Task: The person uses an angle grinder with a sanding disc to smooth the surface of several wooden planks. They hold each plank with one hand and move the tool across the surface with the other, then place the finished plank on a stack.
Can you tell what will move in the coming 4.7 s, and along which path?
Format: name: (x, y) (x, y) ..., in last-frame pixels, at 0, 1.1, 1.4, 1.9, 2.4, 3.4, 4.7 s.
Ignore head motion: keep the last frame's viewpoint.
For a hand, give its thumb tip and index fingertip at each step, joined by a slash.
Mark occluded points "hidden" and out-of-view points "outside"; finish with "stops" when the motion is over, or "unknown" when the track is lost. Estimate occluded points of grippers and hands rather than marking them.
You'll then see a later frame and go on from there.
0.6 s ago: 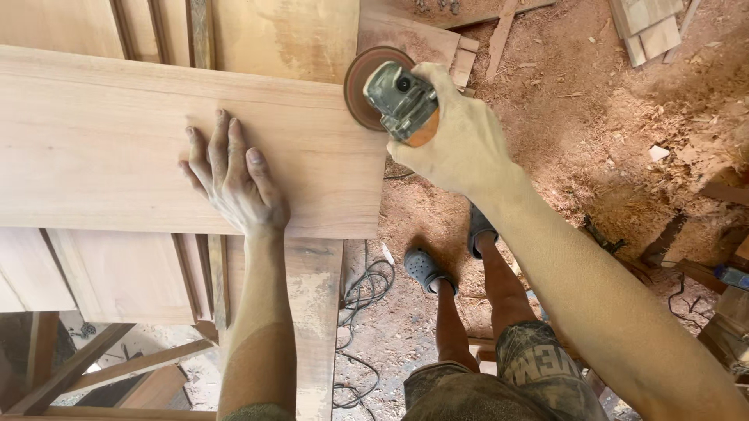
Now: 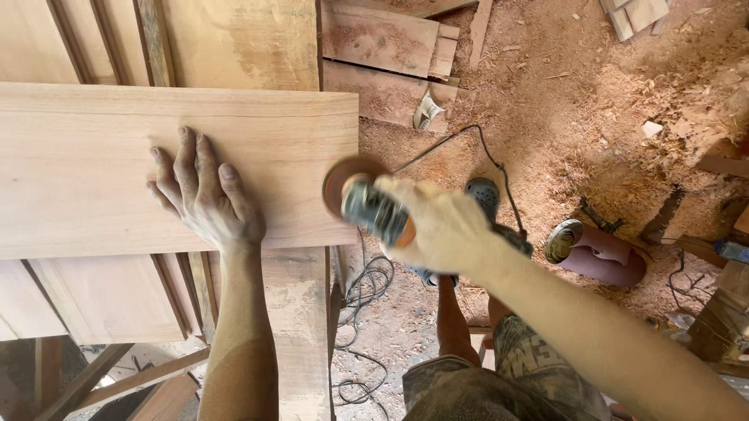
orange angle grinder with sanding disc: (374, 210) (585, 193) (602, 194) (582, 197) (605, 219) (520, 198) (422, 191)
wide pale wooden plank: (176, 170) (191, 163) (196, 166) (167, 131) (209, 77) (199, 209) (236, 193)
left hand: (220, 164)/(203, 136) (353, 227)/(321, 193) (306, 225)/(303, 188) (304, 194)/(289, 183) (338, 61)/(303, 22) (340, 178)/(261, 109) (299, 188)/(267, 148)
right hand: (394, 246)/(383, 180) (565, 200)/(601, 173) (588, 204)/(623, 176) (572, 207)/(599, 178) (592, 226)/(622, 199) (516, 229)/(530, 175) (422, 229)/(434, 165)

